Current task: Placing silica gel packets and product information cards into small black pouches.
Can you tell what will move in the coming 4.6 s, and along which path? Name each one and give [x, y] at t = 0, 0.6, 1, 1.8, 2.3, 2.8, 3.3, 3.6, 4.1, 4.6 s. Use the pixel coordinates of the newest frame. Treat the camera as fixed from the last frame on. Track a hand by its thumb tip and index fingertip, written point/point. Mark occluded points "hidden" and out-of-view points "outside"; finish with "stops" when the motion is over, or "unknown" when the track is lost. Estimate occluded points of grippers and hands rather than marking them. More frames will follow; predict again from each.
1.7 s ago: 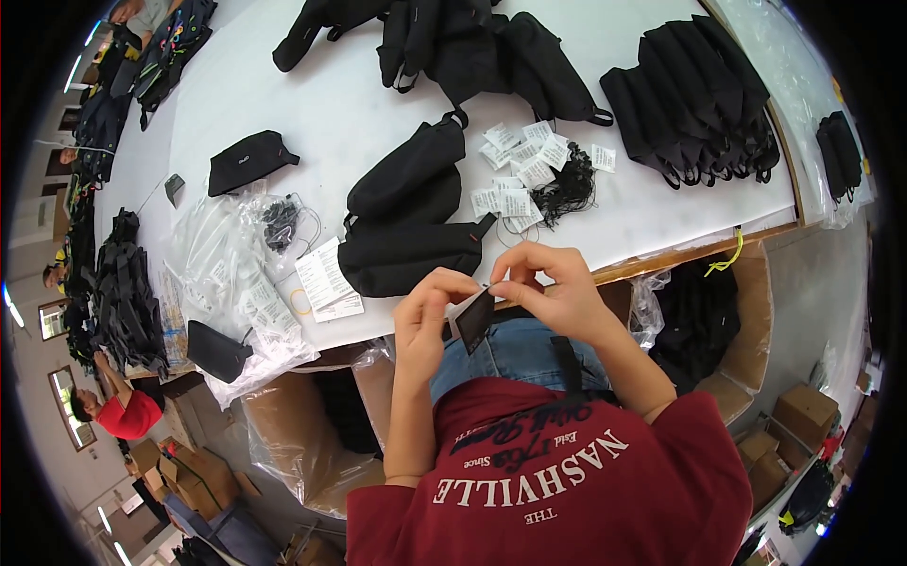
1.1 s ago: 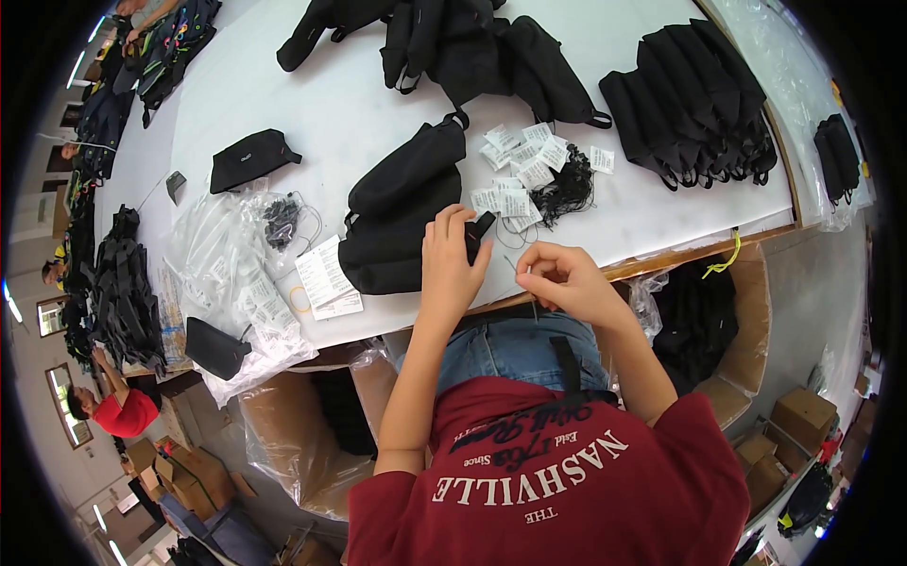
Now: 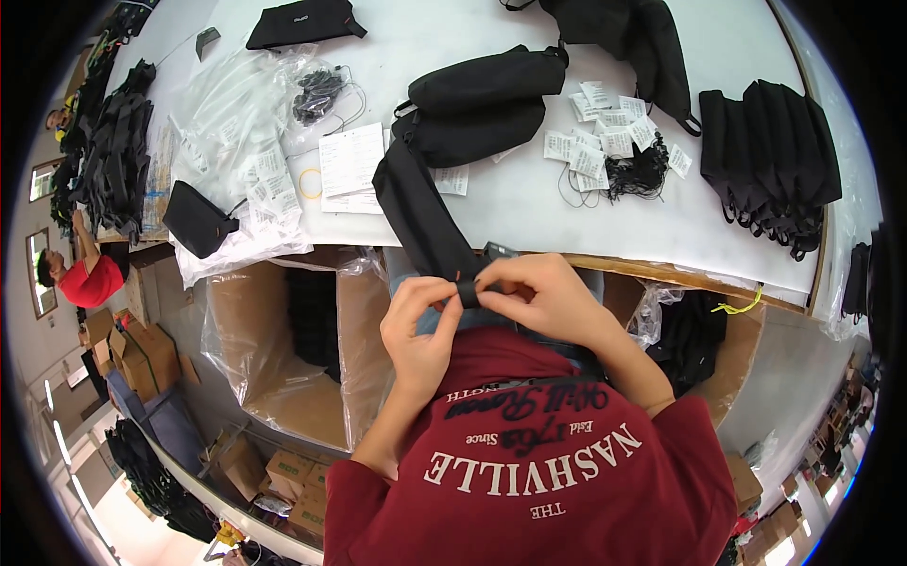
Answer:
black zippered pouch: [421, 219] [442, 214] [442, 219] [440, 217] [440, 218] [441, 221] [463, 222] [455, 221] [487, 250] [489, 254]
dark product card with string: [500, 252] [533, 265] [534, 284] [536, 315] [533, 316] [537, 330] [557, 315] [576, 241] [598, 238] [598, 238]
left hand: [457, 297]/[451, 290] [497, 299]/[495, 293] [482, 305]/[475, 304] [503, 306]/[494, 306] [504, 309]/[495, 309] [505, 318]/[496, 318] [447, 231]/[473, 208] [423, 213]/[435, 194] [464, 278]/[478, 260] [467, 280]/[491, 258]
right hand: [489, 302]/[486, 290] [553, 263]/[547, 255] [521, 284]/[521, 275] [524, 288]/[525, 287] [524, 295]/[527, 295] [522, 308]/[532, 306] [545, 291]/[553, 290] [579, 285]/[591, 295] [529, 260]/[531, 248] [524, 266]/[528, 257]

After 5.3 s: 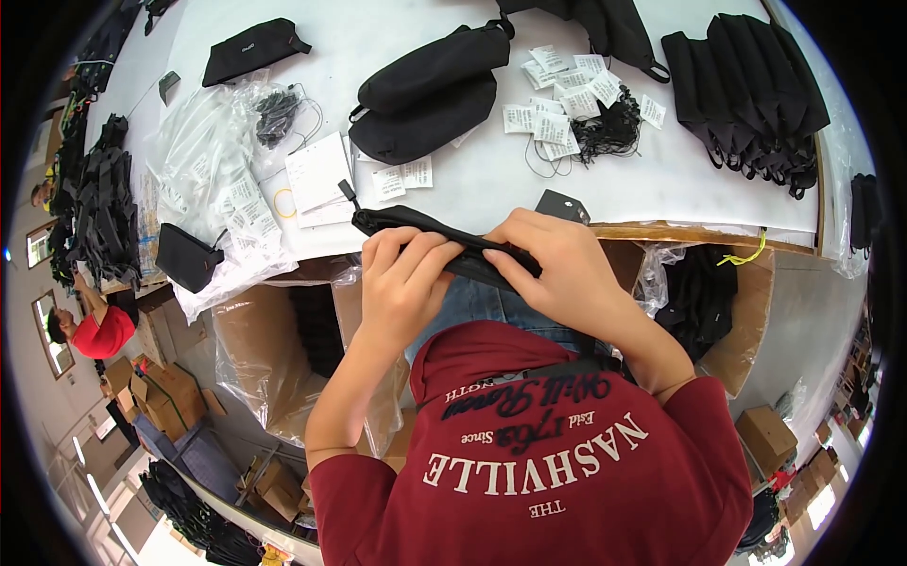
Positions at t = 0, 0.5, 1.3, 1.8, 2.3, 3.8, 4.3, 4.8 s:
black zippered pouch: [461, 245] [466, 256] [471, 240] [434, 245] [455, 286] [473, 267] [474, 258] [444, 197]
dark product card with string: [564, 208] [564, 208] [596, 213] [610, 215] [629, 162] hidden hidden hidden
left hand: [444, 269]/[455, 246] [443, 295]/[455, 273] [471, 285]/[490, 259] [419, 254]/[412, 246] [442, 295]/[429, 293] [462, 292]/[453, 277] [386, 192]/[380, 179] [390, 200]/[320, 163]
right hand: [495, 257]/[501, 249] [500, 247]/[500, 236] [542, 253]/[528, 207] [593, 198]/[599, 185] [656, 175]/[610, 176] [489, 283]/[496, 259] [508, 281]/[529, 262] [501, 244]/[511, 228]

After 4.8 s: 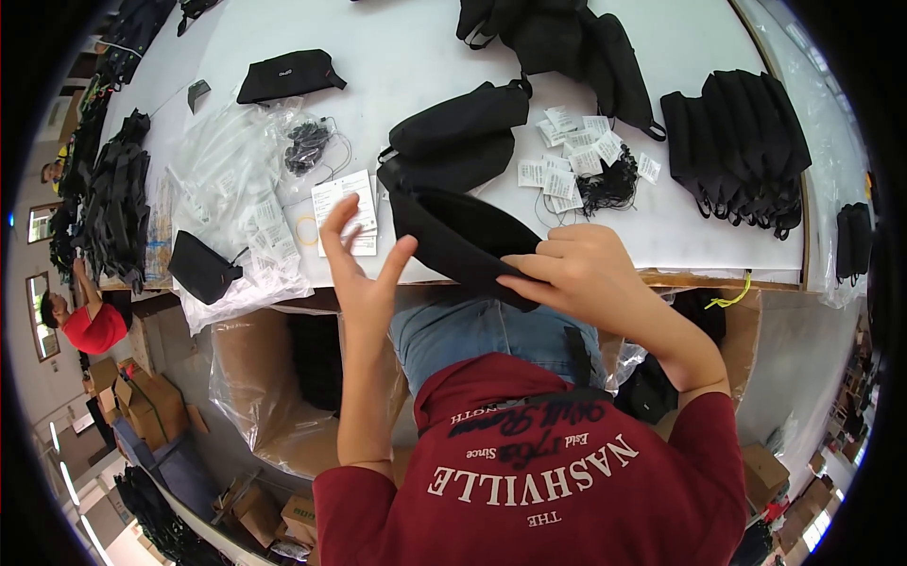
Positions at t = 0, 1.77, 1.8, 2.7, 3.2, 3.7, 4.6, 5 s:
black zippered pouch: [465, 241] [398, 233] [399, 232] [408, 227] [450, 229] [496, 258] [442, 241] [467, 256]
left hand: [416, 239]/[352, 197] [392, 240]/[376, 211] [394, 241]/[376, 211] [396, 234]/[397, 209] [453, 240]/[436, 210] [504, 266]/[498, 239] [449, 234]/[439, 201] [483, 268]/[472, 238]
right hand: [513, 285]/[522, 272] [520, 279]/[528, 267] [518, 279]/[528, 265] [513, 278]/[494, 242] [514, 240]/[502, 215] [546, 193]/[553, 181] [497, 319]/[472, 271] [521, 227]/[507, 172]

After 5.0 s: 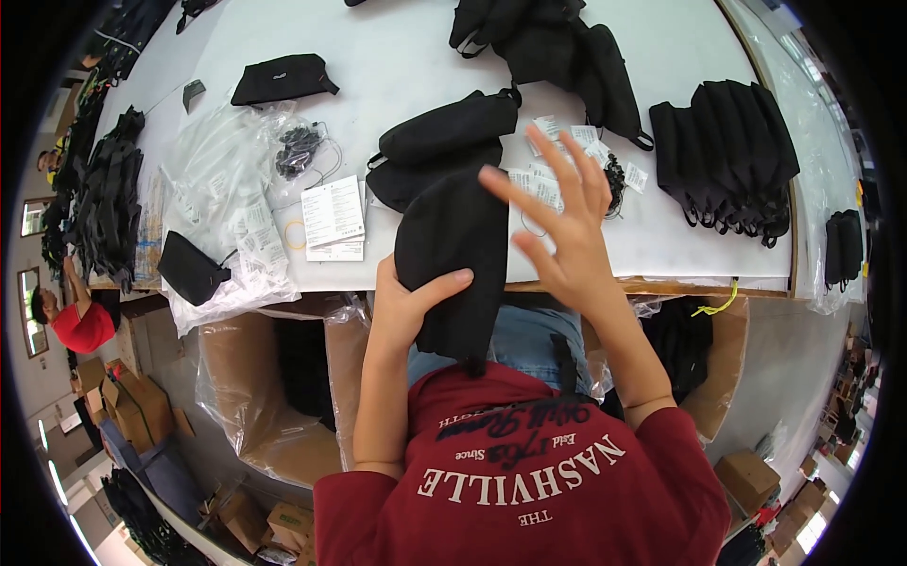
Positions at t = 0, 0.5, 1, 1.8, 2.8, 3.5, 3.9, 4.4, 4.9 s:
black zippered pouch: [453, 262] [462, 262] [475, 285] [481, 305] stops
left hand: [469, 274]/[459, 245] [470, 282]/[459, 253] [473, 257]/[461, 230] [439, 276]/[438, 260] [427, 276]/[428, 263] [426, 276]/[424, 264] [429, 281]/[425, 269] stops
right hand: [507, 233]/[495, 179] [530, 195]/[519, 170] [495, 263]/[492, 247] [486, 278]/[479, 263] [479, 268]/[471, 256] [475, 276]/[468, 261] stops

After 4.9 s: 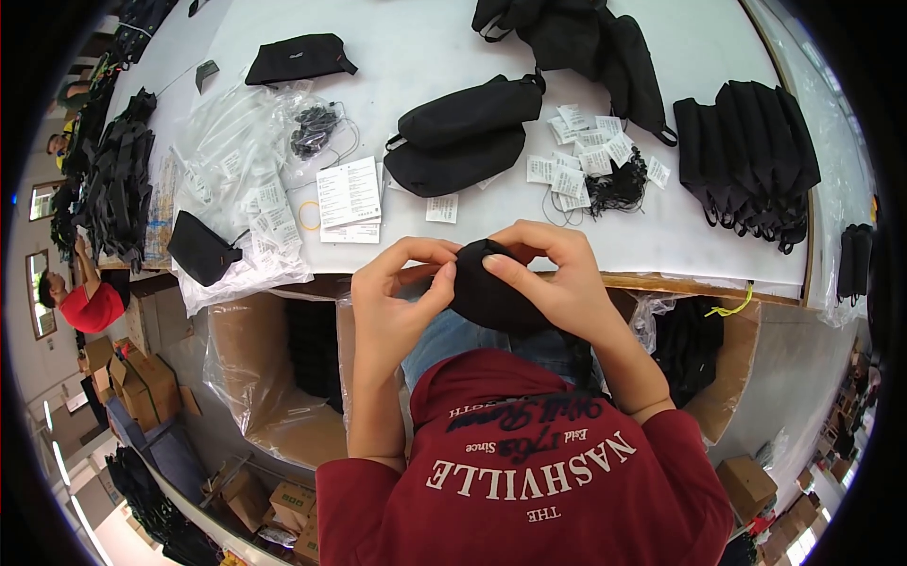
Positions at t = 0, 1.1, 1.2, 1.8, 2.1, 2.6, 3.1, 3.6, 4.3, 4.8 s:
left hand: [448, 267]/[450, 254] [457, 272]/[454, 258] [460, 267]/[452, 250] [457, 267]/[453, 256] [466, 265]/[462, 254] [461, 264]/[457, 255] [459, 256]/[454, 247] [460, 257]/[442, 238] [468, 274]/[424, 225] [470, 272]/[431, 225]
right hand: [492, 264]/[487, 252] [488, 275]/[490, 266] [489, 271]/[494, 264] [487, 269]/[497, 261] [494, 262]/[500, 255] [494, 266]/[503, 258] [497, 258]/[501, 251] [504, 270]/[507, 259] [511, 274]/[515, 261] [515, 274]/[514, 260]

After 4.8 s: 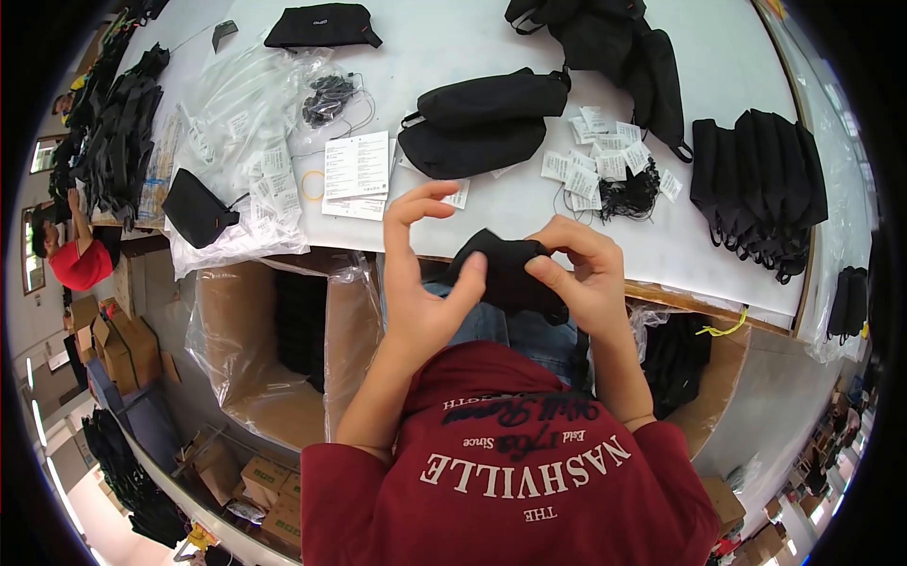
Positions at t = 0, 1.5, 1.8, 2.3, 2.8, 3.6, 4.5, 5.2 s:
black zippered pouch: [507, 275] [504, 285] [506, 286] [505, 290] [512, 285] [494, 245] [513, 273] [810, 190]
left hand: [480, 260]/[447, 206] [479, 282]/[480, 264] [471, 279]/[482, 258] [471, 278]/[480, 266] [505, 260]/[491, 263] [431, 279]/[407, 178] [405, 224]/[437, 232] [375, 194]/[389, 187]

